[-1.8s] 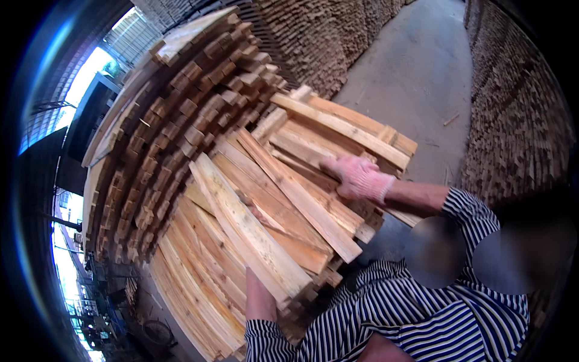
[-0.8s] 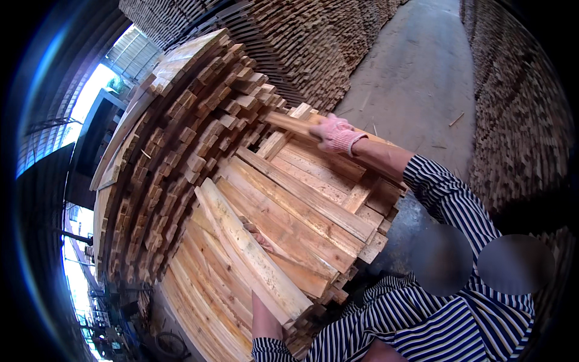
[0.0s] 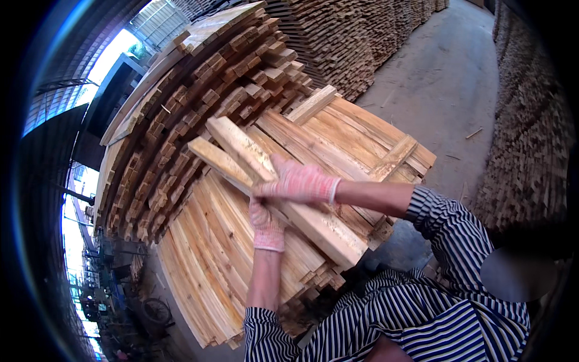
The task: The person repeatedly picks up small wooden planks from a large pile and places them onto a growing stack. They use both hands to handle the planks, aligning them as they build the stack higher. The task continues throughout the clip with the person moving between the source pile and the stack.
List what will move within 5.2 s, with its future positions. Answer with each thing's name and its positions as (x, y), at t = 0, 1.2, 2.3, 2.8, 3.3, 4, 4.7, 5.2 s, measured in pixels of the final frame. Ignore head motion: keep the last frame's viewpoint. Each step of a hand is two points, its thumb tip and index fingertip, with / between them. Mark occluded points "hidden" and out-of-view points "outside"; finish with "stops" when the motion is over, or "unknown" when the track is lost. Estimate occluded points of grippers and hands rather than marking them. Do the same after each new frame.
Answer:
small bunch of pale planks: (255, 192) (300, 193) (322, 163) stops
yellowish wooden plank: (285, 192) (335, 165) (373, 123) (365, 140) (344, 135) stops
pale square wooden stick: hidden hidden (171, 52) (171, 52) (171, 52) (170, 56) (217, 210) (196, 229)
long pale wooden stick: (140, 86) (140, 86) (140, 86) (140, 86) (140, 86) (140, 86) (140, 86) (129, 107)
left hand: (254, 189)/(263, 177) (285, 173)/(291, 163) (340, 154)/(310, 139) (340, 158)/(309, 145) (345, 155)/(314, 144) (336, 145)/(312, 137) (198, 205)/(200, 194) (193, 223)/(193, 215)
right hand: (256, 189)/(275, 164) (322, 175)/(312, 143) (357, 129)/(349, 113) (333, 128)/(334, 122) (268, 78)/(269, 56) (212, 59)/(211, 46) (155, 70)/(149, 57) (158, 86)/(141, 75)

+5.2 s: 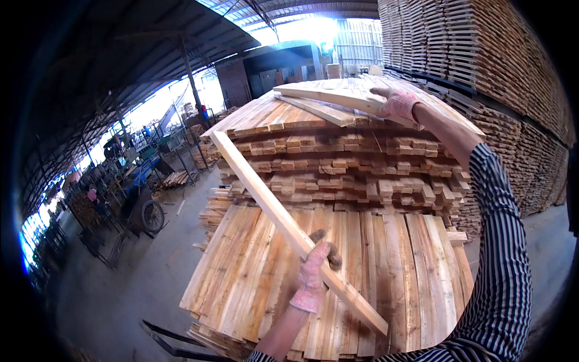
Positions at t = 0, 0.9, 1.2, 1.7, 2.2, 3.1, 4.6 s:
pale square wooden stick: (303, 243) (281, 269) (280, 262) (274, 286) (270, 279) (260, 283) (242, 300)
long pale wooden stick: (344, 100) (309, 261) (305, 252) (305, 215) stops
flat pale wooden stick: (315, 110) (315, 110) (315, 110) (315, 110) (316, 105) (258, 275) (242, 294)
left hand: (322, 244)/(320, 235) (278, 261)/(298, 246) (281, 252)/(292, 247) (273, 275)/(280, 269) (276, 273)/(270, 263) (252, 286)/(270, 270) outside
right hand: (383, 117)/(373, 90) (410, 295)/(391, 262) (338, 275)/(326, 247) (323, 223)/(309, 209) (332, 113)/(339, 107) (334, 326)/(325, 294) (294, 336)/(277, 303)

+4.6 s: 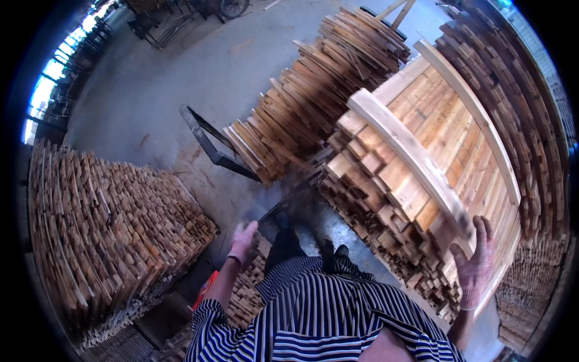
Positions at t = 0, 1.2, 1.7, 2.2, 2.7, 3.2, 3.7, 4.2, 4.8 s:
bundle of orange-brown planks: hidden (258, 147) (258, 147) (258, 147) (257, 150) (265, 143) (267, 163) (275, 185) (297, 213)
bundle of narrow pale planks: hidden (245, 152) (245, 152) (245, 152) (245, 153) (254, 146) (256, 164) (263, 187) (286, 213)
left hand: (255, 222)/(254, 224) (263, 177)/(266, 182) (262, 169)/(272, 173) (260, 166)/(271, 170) (258, 166)/(269, 166) (262, 151)/(270, 152) (257, 169)/(266, 167) (266, 189)/(273, 200) (291, 208)/(299, 218)
right hand: (454, 248)/(479, 216) (280, 155)/(284, 144) (300, 160)/(302, 153) (295, 167)/(301, 162) (264, 163)/(271, 152) (269, 152)/(271, 151) (266, 172)/(270, 170) (270, 189)/(274, 190) (295, 211)/(295, 221)

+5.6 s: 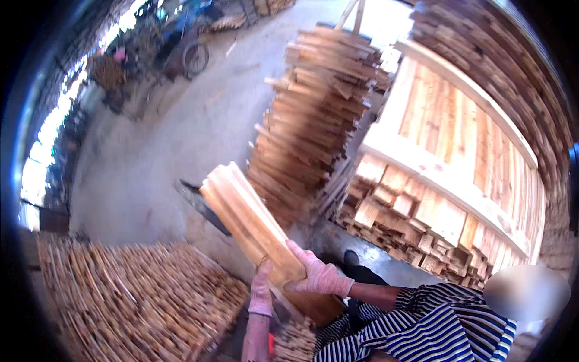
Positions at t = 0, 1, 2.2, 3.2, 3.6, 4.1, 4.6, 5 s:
bundle of orange-brown planks: (271, 240) (546, 257) (542, 265) (533, 254) (536, 247) (536, 247) (536, 247) hidden
bundle of narrow pale planks: (252, 240) (502, 173) (534, 182) (534, 182) (534, 182) (508, 188) (549, 231) (549, 255)
left hand: (265, 264)/(273, 258) (493, 126)/(485, 122) (544, 212)/(531, 219) (525, 250)/(533, 226) (524, 186)/(532, 147) (499, 143)/(484, 126) (540, 157)/(530, 155) (543, 193)/(541, 200)
right hand: (289, 289)/(293, 242) (551, 243)/(535, 222) (536, 259)/(542, 247) (538, 242)/(537, 236) (536, 243)/(546, 232) (501, 158)/(481, 152) (547, 198)/(544, 175) (555, 237)/(550, 228)

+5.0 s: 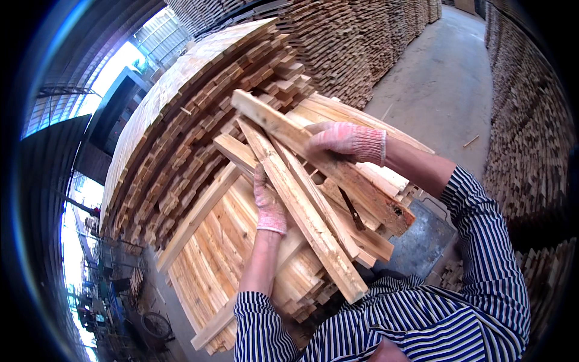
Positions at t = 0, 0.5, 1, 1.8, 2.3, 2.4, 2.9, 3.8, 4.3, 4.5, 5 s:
long pale wooden stick: (197, 215) (197, 215) (197, 215) (197, 215) (197, 215) (197, 215) (197, 215) (197, 215) (207, 204) (207, 208) (210, 199)
bundle of narrow pale planks: (303, 204) (345, 168) (356, 158) (359, 160) (357, 163) (347, 173) (378, 151) (392, 219) (292, 135) (284, 138) (283, 129)
yellow-orange wooden slat: hidden hidden hidden hidden hidden hidden hidden (238, 244) (256, 251) stops
left hand: (257, 167)/(276, 155) (311, 136)/(319, 132) (322, 132)/(331, 132) (330, 139)/(332, 141) (328, 138)/(333, 141) (322, 138)/(331, 141) (359, 100)/(369, 106) (255, 250)/(236, 229) (216, 232)/(196, 219) (200, 234)/(188, 213) (191, 218)/(192, 211)
right hand: (305, 149)/(300, 152) (330, 128)/(332, 136) (354, 132)/(345, 106) (367, 112)/(371, 108) (364, 111)/(365, 102) (352, 106)/(355, 92) (376, 159)/(372, 156) (381, 213)/(389, 189) (303, 137)/(294, 130) (297, 135)/(282, 129) (298, 132)/(278, 123)

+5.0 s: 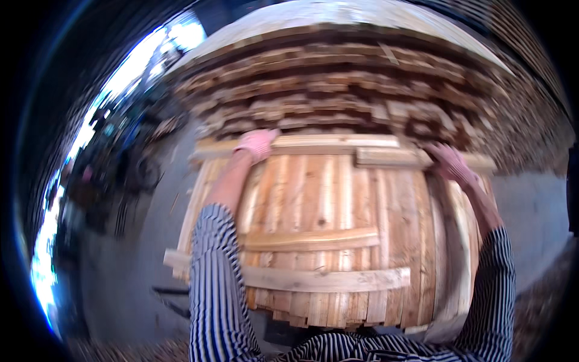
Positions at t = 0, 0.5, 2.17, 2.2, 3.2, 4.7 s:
long pale wooden stick: (297, 144) hidden (182, 198) (182, 198) hidden hidden
bundle of narrow pale planks: (425, 159) (406, 170) (406, 170) (406, 170) hidden hidden
yellow-orange wooden slat: (303, 241) (325, 244) (181, 296) (182, 299) (217, 316) (213, 291)
left hand: (265, 145)/(270, 138) (272, 189)/(269, 168) (161, 309)/(175, 302) (163, 310)/(176, 302) (205, 310)/(209, 312) (213, 305)/(211, 305)
right hand: (428, 172)/(421, 146) (366, 207)/(353, 177) (199, 341)/(187, 312) (200, 342)/(188, 312) (228, 310)/(231, 315) (210, 317)/(223, 311)

